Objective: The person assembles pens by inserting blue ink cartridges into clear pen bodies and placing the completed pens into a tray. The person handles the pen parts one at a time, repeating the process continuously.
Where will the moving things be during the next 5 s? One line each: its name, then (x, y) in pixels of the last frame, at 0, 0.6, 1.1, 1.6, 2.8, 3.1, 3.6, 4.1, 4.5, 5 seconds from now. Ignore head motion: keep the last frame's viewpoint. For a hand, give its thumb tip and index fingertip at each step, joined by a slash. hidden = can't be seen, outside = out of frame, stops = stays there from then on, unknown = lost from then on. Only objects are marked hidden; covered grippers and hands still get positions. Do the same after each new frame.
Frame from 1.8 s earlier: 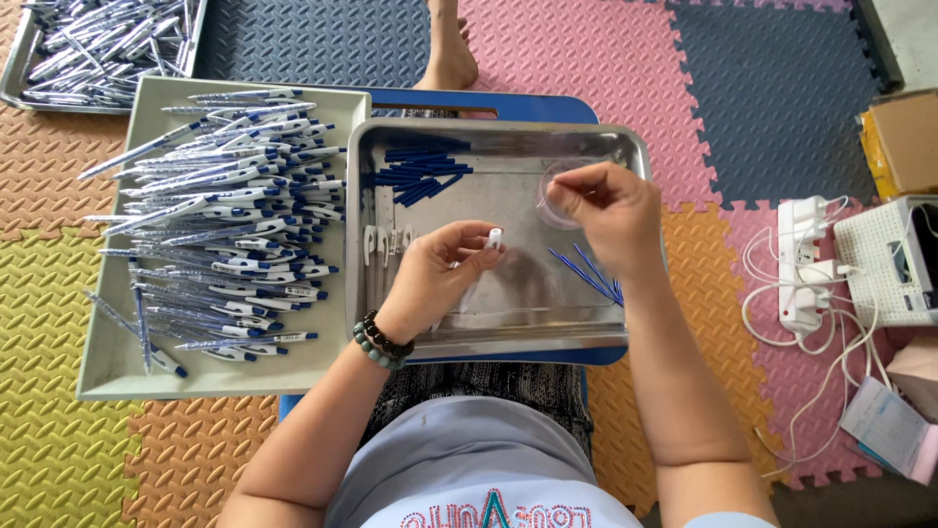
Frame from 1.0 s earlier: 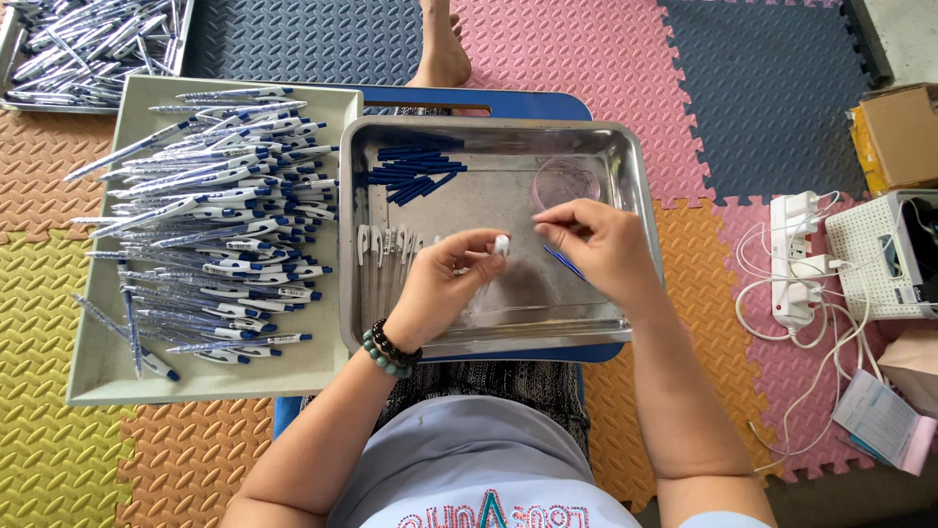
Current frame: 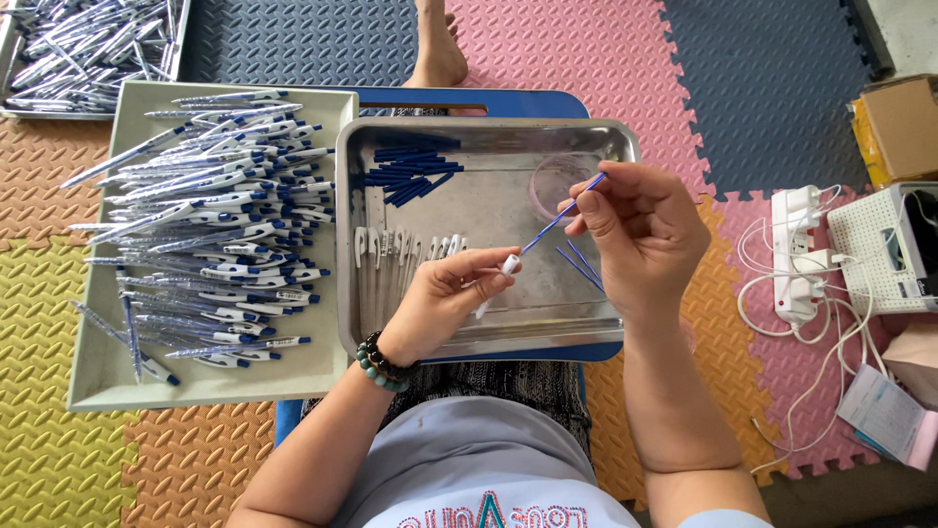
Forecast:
clear pen body with white clip: (495, 287) (463, 274) (396, 242) (433, 266) (485, 291) (483, 290) (483, 297) (473, 284) (199, 243) (174, 284)
thin blue ink cartridge: (561, 214) (471, 259) hidden hidden hidden hidden hidden hidden hidden hidden
dark blue pen plunger: hidden hidden hidden (475, 190) (506, 232) (503, 237) (501, 245) (495, 238) hidden hidden
left hand: (507, 280)/(514, 249) (473, 260)/(479, 228) (397, 225)/(400, 191) (446, 238)/(448, 212) (488, 270)/(502, 246) (490, 264)/(503, 242) (495, 265)/(505, 243) (483, 266)/(493, 244) (244, 223)/(251, 205) (278, 226)/(273, 195)
right hand: (585, 195)/(608, 170) (480, 220)/(478, 213) (443, 186)/(449, 187) (482, 187)/(482, 182) (507, 222)/(501, 211) (505, 235)/(505, 211) (498, 245)/(501, 242) (506, 225)/(503, 211) (548, 211)/(552, 199) (583, 213)/(584, 210)

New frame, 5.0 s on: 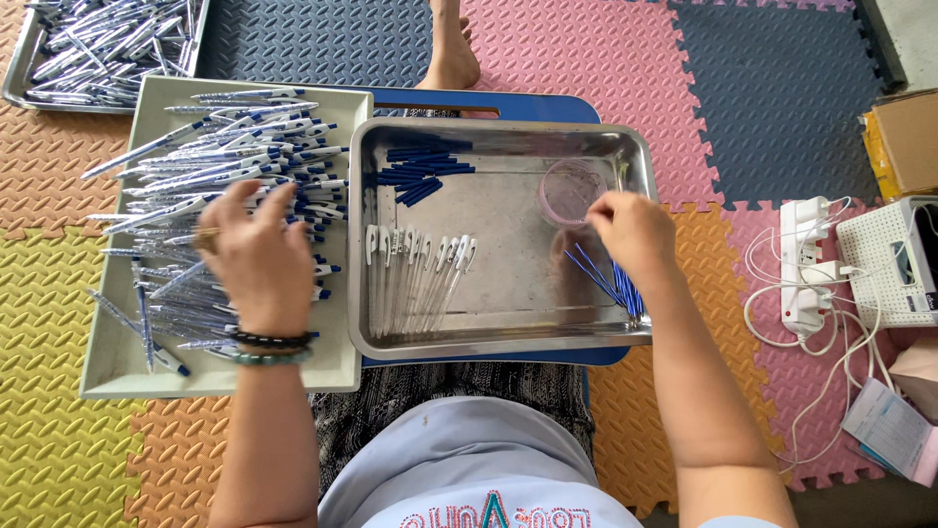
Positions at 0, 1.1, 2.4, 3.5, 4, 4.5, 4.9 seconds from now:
clear pen body with white clip: hidden (479, 275) (499, 283) (432, 249) (446, 263) (461, 267) (469, 269)
dark blue pen plunger: hidden hidden hidden hidden (459, 178) (503, 199) (498, 213)
left hand: (290, 222)/(286, 192) (497, 262)/(494, 236) (515, 282)/(516, 252) (440, 236)/(428, 193) (459, 249)/(448, 215) (476, 259)/(471, 225) (487, 261)/(483, 231)
right hand: (591, 218)/(592, 215) (501, 233)/(508, 219) (566, 209)/(591, 182) (456, 187)/(462, 178) (466, 178)/(470, 178) (503, 194)/(510, 166) (494, 216)/(503, 188)

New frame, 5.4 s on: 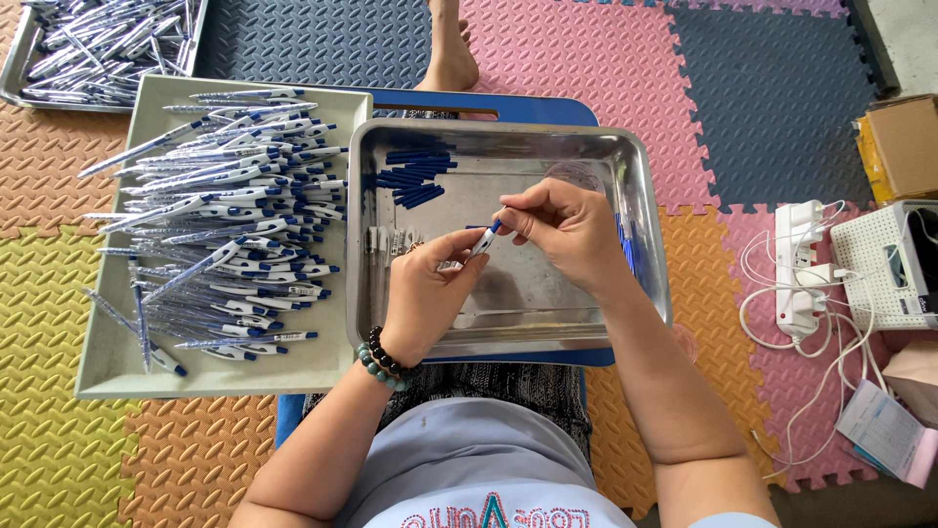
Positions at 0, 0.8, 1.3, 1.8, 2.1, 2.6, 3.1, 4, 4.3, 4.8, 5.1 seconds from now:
clear pen body with white clip: (469, 265) (491, 273) (495, 278) (491, 276) (490, 277) (491, 281) (490, 283) (472, 268) (198, 222) (192, 247) (189, 261)
dark blue pen plunger: (497, 224) (524, 209) hidden hidden hidden hidden hidden hidden hidden hidden hidden
left hand: (480, 259)/(480, 235) (493, 275)/(508, 238) (496, 274)/(510, 239) (493, 271)/(506, 238) (494, 275)/(505, 241) (496, 276)/(509, 244) (496, 277)/(510, 248) (475, 274)/(489, 243) (206, 210)/(231, 189) (215, 226)/(226, 194) (424, 223)/(429, 214)
right hand: (501, 213)/(505, 204) (522, 199)/(528, 185) (512, 210)/(519, 198) (513, 211)/(510, 210) (516, 214)/(516, 219) (516, 215)/(514, 217) (515, 219)/(512, 222) (517, 214)/(510, 201) (555, 205)/(551, 193) (556, 207)/(558, 197) (509, 227)/(507, 218)

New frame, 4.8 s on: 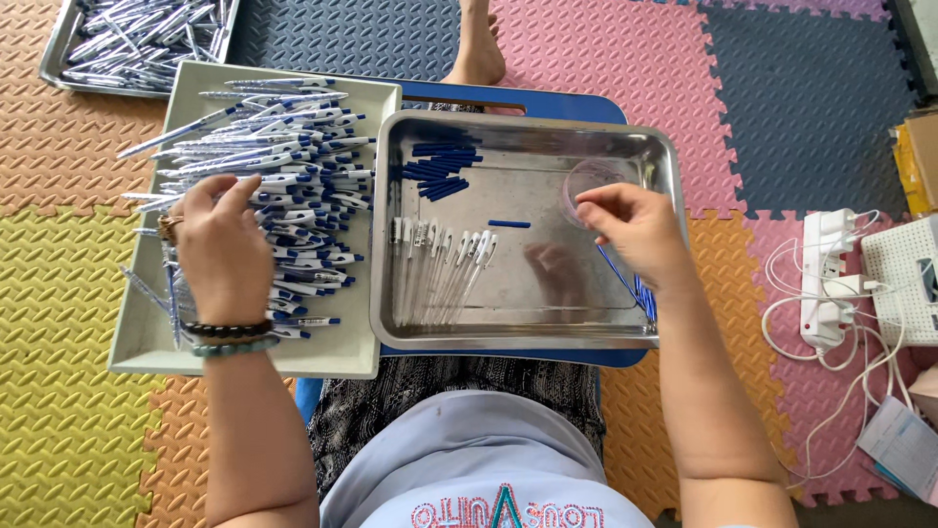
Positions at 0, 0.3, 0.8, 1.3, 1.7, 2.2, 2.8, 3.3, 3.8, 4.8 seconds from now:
clear pen body with white clip: hidden hidden hidden (492, 249) (533, 267) (537, 274) (535, 280) (535, 281) (491, 254) (488, 272)
thin blue ink cartridge: hidden hidden hidden hidden hidden hidden (609, 249) (599, 211) hidden hidden
dark blue pen plunger: (510, 223) (510, 223) (510, 223) (510, 223) (510, 223) (510, 223) (510, 223) (510, 223) (510, 223) (540, 227)
left hand: (244, 214)/(256, 182) (446, 219)/(451, 209) (471, 268)/(454, 257) (511, 242)/(503, 222) (544, 260)/(544, 235) (552, 268)/(555, 237) (545, 266)/(551, 245) (548, 269)/(554, 247) (497, 241)/(502, 215) (506, 257)/(515, 226)
right hand: (580, 206)/(583, 197) (530, 225)/(528, 216) (608, 193)/(610, 188) (576, 205)/(576, 197) (564, 203)/(575, 196) (562, 245)/(571, 231) (598, 247)/(599, 241) (619, 192)/(647, 164) (530, 219)/(527, 212) (563, 223)/(557, 219)

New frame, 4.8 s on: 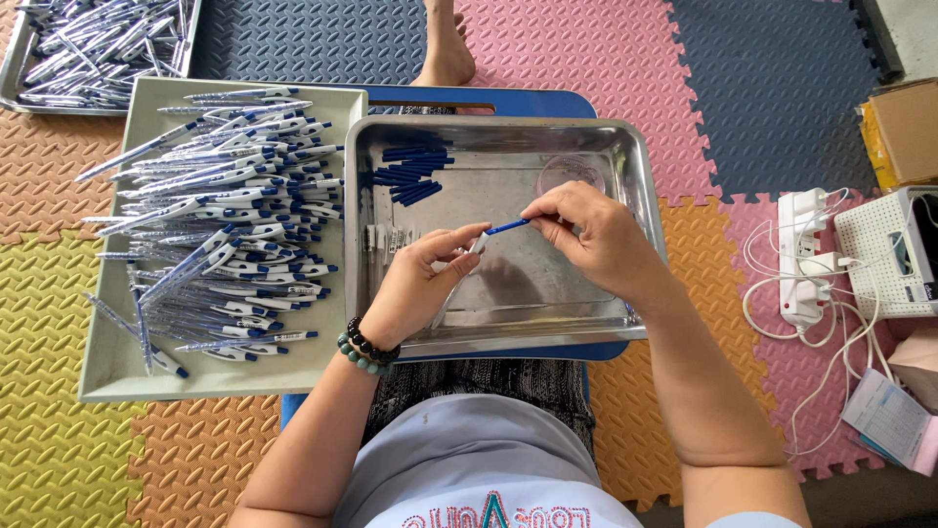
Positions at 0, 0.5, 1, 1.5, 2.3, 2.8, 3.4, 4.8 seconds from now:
clear pen body with white clip: (459, 274) (493, 287) (493, 286) (491, 288) (491, 294) (220, 226) (154, 279) (154, 279)
left hand: (478, 258)/(485, 226) (502, 267)/(510, 244) (501, 262)/(511, 243) (499, 258)/(511, 241) (501, 263)/(512, 246) (257, 203)/(264, 184) (269, 207)/(262, 182) (445, 277)/(442, 260)
right hand: (531, 220)/(525, 216) (510, 210)/(517, 189) (500, 219)/(506, 208) (500, 229)/(503, 226) (503, 230)/(504, 231) (530, 219)/(528, 200) (570, 192)/(576, 183) (569, 178)/(572, 170)

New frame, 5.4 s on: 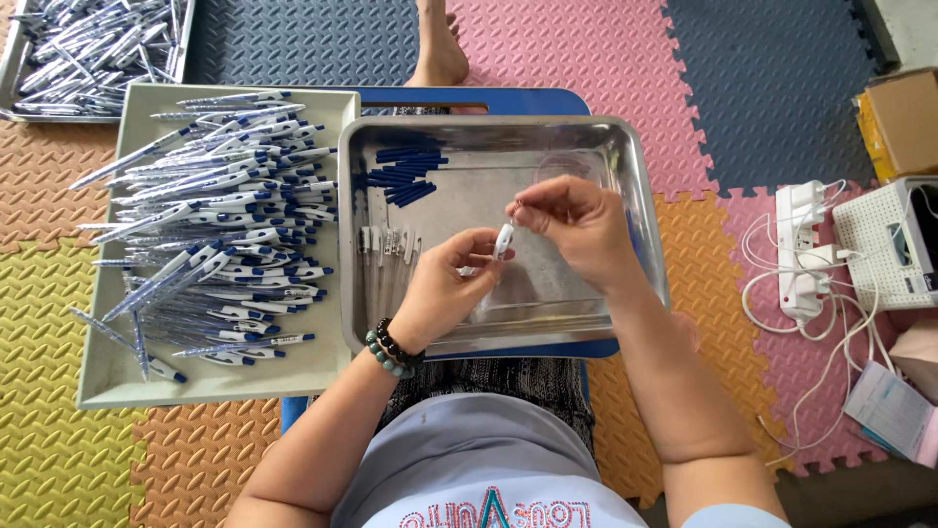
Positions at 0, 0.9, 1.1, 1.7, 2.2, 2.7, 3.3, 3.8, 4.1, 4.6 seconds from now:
clear pen body with white clip: (495, 260) (487, 270) (488, 275) (493, 281) (481, 280) (385, 233) (431, 246) (470, 266) (474, 268) (482, 275)
thin blue ink cartridge: hidden (606, 239) (610, 250) (557, 212) (526, 222) hidden hidden hidden hidden hidden
dark blue pen plunger: hidden hidden hidden hidden hidden hidden (464, 212) (506, 214) stops
left hand: (502, 266)/(506, 236) (496, 273)/(502, 245) (499, 276)/(504, 250) (504, 285)/(513, 260) (493, 282)/(501, 255) (394, 235)/(390, 200) (442, 245)/(439, 213) (481, 268)/(486, 240) (484, 268)/(488, 240) (491, 269)/(497, 243)
right hand: (507, 214)/(513, 197) (607, 241)/(610, 240) (596, 224)/(599, 224) (582, 187)/(602, 169) (548, 195)/(562, 175) (429, 179)/(425, 175) (473, 213)/(470, 201) (518, 187)/(525, 186) (509, 192)/(519, 190) (504, 210)/(500, 199)

